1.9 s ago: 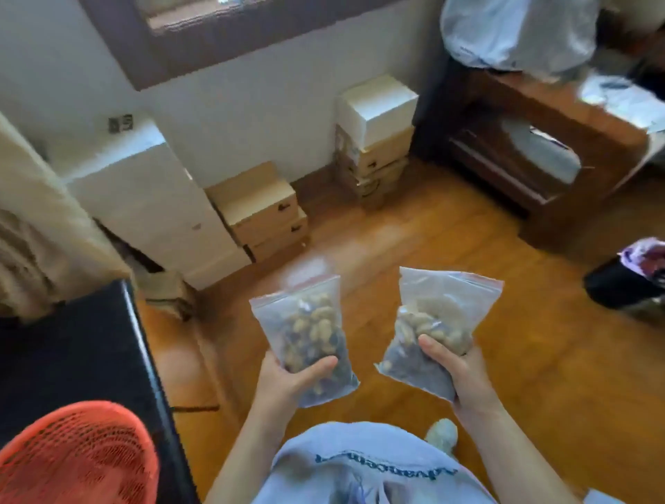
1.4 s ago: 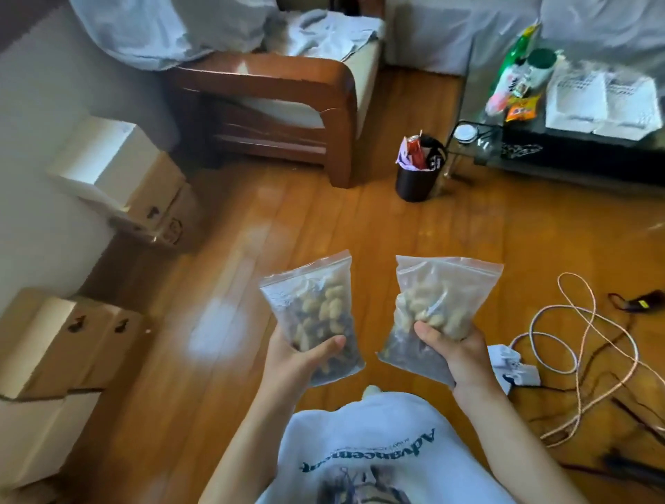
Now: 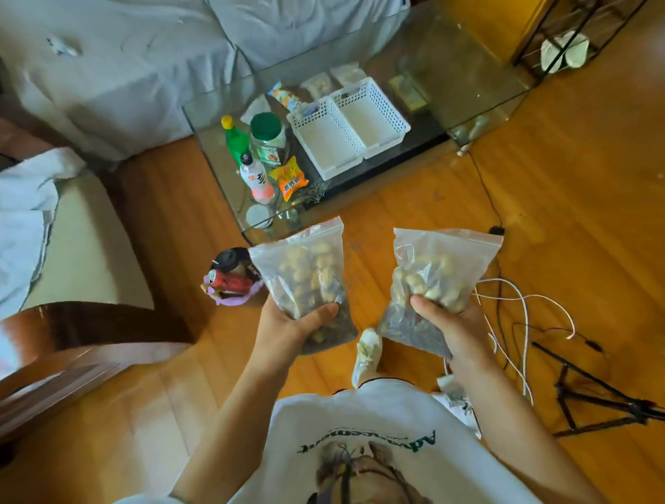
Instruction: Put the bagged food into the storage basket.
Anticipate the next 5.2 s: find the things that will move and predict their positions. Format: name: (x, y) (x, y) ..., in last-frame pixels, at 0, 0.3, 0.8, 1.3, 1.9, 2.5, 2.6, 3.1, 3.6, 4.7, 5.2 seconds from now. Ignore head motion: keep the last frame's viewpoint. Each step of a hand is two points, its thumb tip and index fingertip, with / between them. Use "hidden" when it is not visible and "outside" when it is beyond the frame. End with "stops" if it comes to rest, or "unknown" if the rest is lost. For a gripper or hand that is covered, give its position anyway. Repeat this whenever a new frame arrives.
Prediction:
clear zip bag of nuts and seeds: (306, 286) (364, 195) (362, 55) outside (360, 64) (360, 103) (363, 99) (362, 102) (360, 84) (350, 84) (347, 84)
clear zip bag of nuts and seeds: (434, 288) (465, 188) (454, 45) outside (390, 60) (376, 98) (376, 99) (375, 86) (376, 84) (353, 107) (354, 107)
left hand: (337, 314)/(320, 282) (387, 220)/(374, 195) (386, 68)/(370, 58) outside (364, 64)/(357, 62) (358, 106)/(359, 106) (364, 104)/(366, 102) (365, 103)/(363, 107) (355, 86)/(357, 92) (338, 79)/(337, 83) (330, 68)/(331, 75)
right hand: (409, 303)/(416, 286) (441, 206)/(448, 188) (436, 60)/(444, 45) outside (383, 64)/(392, 67) (376, 95)/(376, 101) (378, 96)/(377, 101) (381, 89)/(383, 87) (383, 85)/(382, 86) (364, 102)/(363, 104) (367, 81)/(361, 77)

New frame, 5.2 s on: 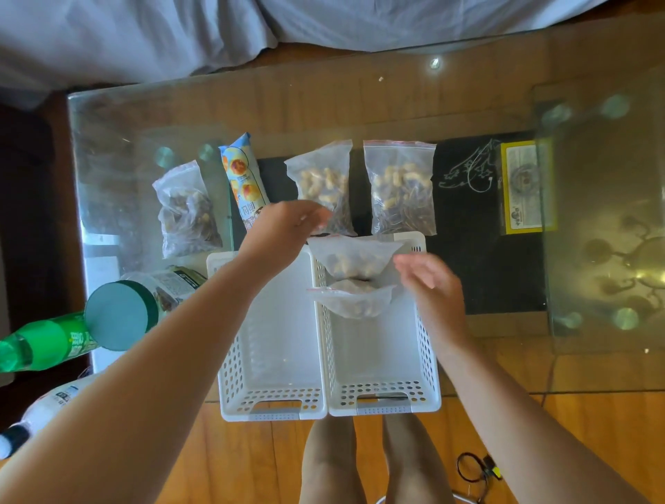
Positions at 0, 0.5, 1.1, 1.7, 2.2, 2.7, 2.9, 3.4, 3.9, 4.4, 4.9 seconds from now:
clear zip bag of nuts and seeds: (323, 182) (323, 182) (329, 193) (338, 180) (336, 181) (333, 181) (338, 179) (341, 160) (366, 291) (388, 374) (361, 341)
clear zip bag of nuts and seeds: (401, 188) (401, 188) (400, 192) (451, 151) (458, 160) (481, 163) (484, 163) (478, 194) (490, 346) (421, 426) (360, 389)
left hand: (324, 211)/(329, 213) (315, 158)/(314, 142) (330, 168)/(320, 162) (322, 183)/(327, 158) (312, 170)/(309, 186) (328, 162)/(314, 183) (330, 159)/(311, 190) (324, 138)/(314, 173) (354, 257)/(343, 280) (385, 369)/(382, 369) (339, 365)/(352, 328)
right hand: (402, 272)/(394, 258) (407, 156)/(403, 128) (404, 157)/(405, 148) (460, 136)/(457, 146) (488, 145)/(495, 168) (491, 151)/(499, 169) (494, 157)/(520, 178) (511, 195)/(503, 174) (546, 359)/(527, 317) (451, 446)/(432, 410) (377, 393)/(362, 378)

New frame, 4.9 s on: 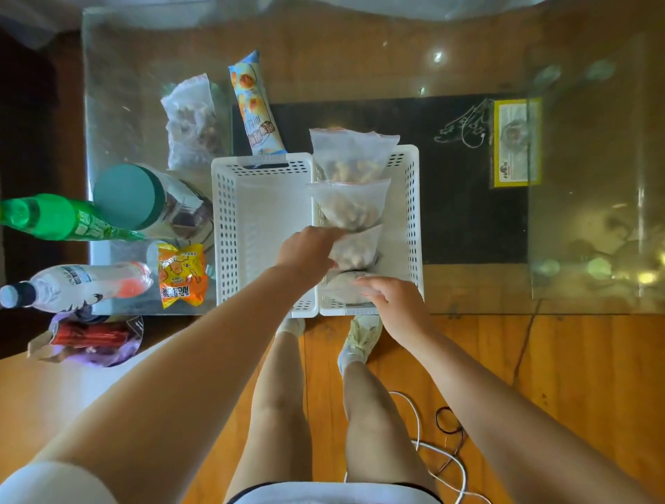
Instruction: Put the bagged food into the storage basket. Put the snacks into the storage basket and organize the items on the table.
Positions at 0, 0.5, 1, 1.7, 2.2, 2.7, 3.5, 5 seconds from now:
clear zip bag of nuts and seeds: (350, 288) (343, 279) (354, 274) stops
clear zip bag of dark dried food: (191, 123) (191, 123) (191, 123) (191, 123) (191, 123) (174, 127) (479, 102) (473, 223)
left hand: (333, 260)/(347, 230) (336, 221)/(338, 218) (292, 210)/(299, 203) (152, 195)/(131, 159) (181, 199)/(143, 166) (180, 202)/(146, 169) (325, 196)/(334, 142) (357, 241)/(364, 217)
right hand: (367, 284)/(353, 275) (360, 262)/(347, 257) (363, 259)/(366, 234) (256, 192)/(254, 160) (178, 112)/(172, 92) (176, 109)/(177, 106) (500, 91)/(499, 90) (482, 211)/(481, 232)

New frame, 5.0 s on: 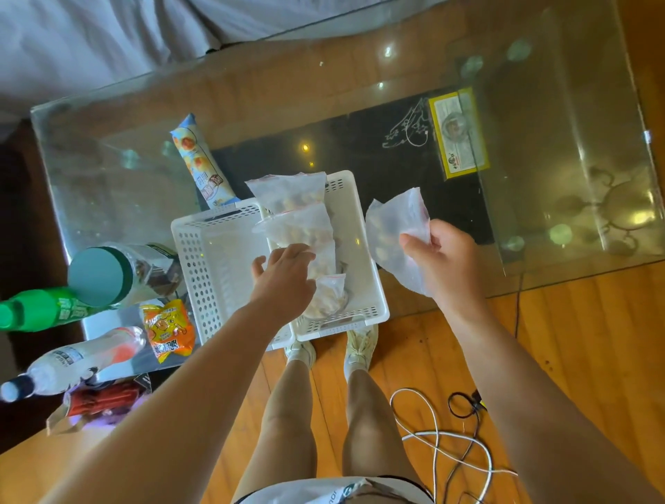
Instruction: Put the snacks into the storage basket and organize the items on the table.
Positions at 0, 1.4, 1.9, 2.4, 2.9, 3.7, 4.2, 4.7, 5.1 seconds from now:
clear zip bag of dark dried food: (400, 239) (365, 251) (349, 256) stops
orange snack packet: (168, 328) (168, 328) (168, 328) (168, 328) (180, 323) (159, 340) (219, 281) (224, 282) (216, 285)
long blue snack packet: (203, 163) (203, 163) (203, 163) (203, 163) (202, 158) (202, 233) (247, 270) (251, 265) (245, 264)
left hand: (309, 272)/(314, 247) (290, 251)/(295, 249) (215, 319)/(213, 302) (151, 337)/(139, 334) (180, 330)/(153, 340) (168, 342)/(143, 352) (222, 299)/(199, 286) (227, 299)/(209, 285) (219, 314)/(204, 282)
right hand: (400, 230)/(407, 247) (379, 239)/(381, 250) (334, 223)/(329, 201) (192, 197)/(188, 180) (205, 189)/(224, 165) (205, 274)/(218, 234) (251, 305)/(257, 267) (258, 304)/(258, 265) (249, 310)/(244, 272)

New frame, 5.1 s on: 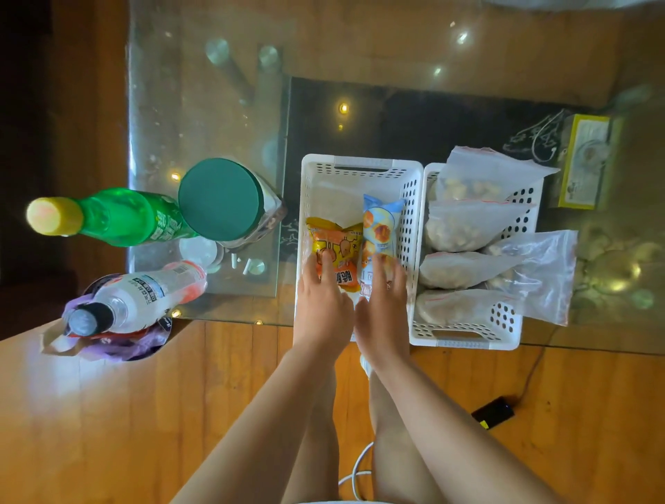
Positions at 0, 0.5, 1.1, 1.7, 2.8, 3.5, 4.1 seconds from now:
orange snack packet: (336, 253) (337, 254) (311, 270) stops
clear jar with green lid: (230, 203) (230, 203) (230, 203) (225, 198) (240, 280) (250, 280) (250, 280)
green bottle with yellow cap: (116, 217) (116, 217) (116, 217) (116, 217) (116, 217) (138, 202) (259, 209)
clear bottle with dark cap and pink label: (140, 297) (140, 297) (140, 297) (153, 294) (136, 301) (109, 273) (202, 209)
left hand: (338, 289)/(323, 244) (336, 289)/(332, 246) (219, 312)/(222, 266) (132, 306)/(127, 269) (130, 316)/(131, 267) (96, 281)/(95, 240) (206, 213)/(204, 171)
right hand: (368, 294)/(376, 248) (364, 295)/(365, 255) (325, 277)/(320, 236) (194, 238)/(212, 147) (243, 321)/(204, 256) (109, 220)/(110, 178) (237, 228)/(240, 187)

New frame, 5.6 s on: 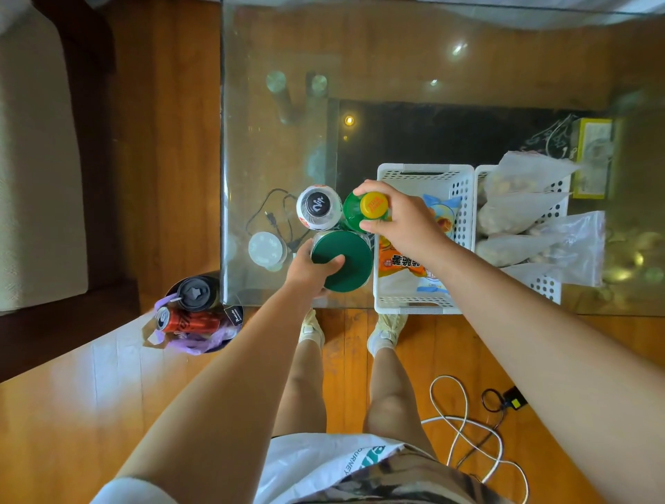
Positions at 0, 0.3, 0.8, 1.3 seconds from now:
left hand: (342, 257)/(325, 241) (340, 255)/(323, 238) (332, 215)/(304, 181) (345, 264)/(328, 237)
right hand: (358, 225)/(352, 193) (361, 225)/(351, 194) (358, 220)/(350, 186) (358, 220)/(354, 176)

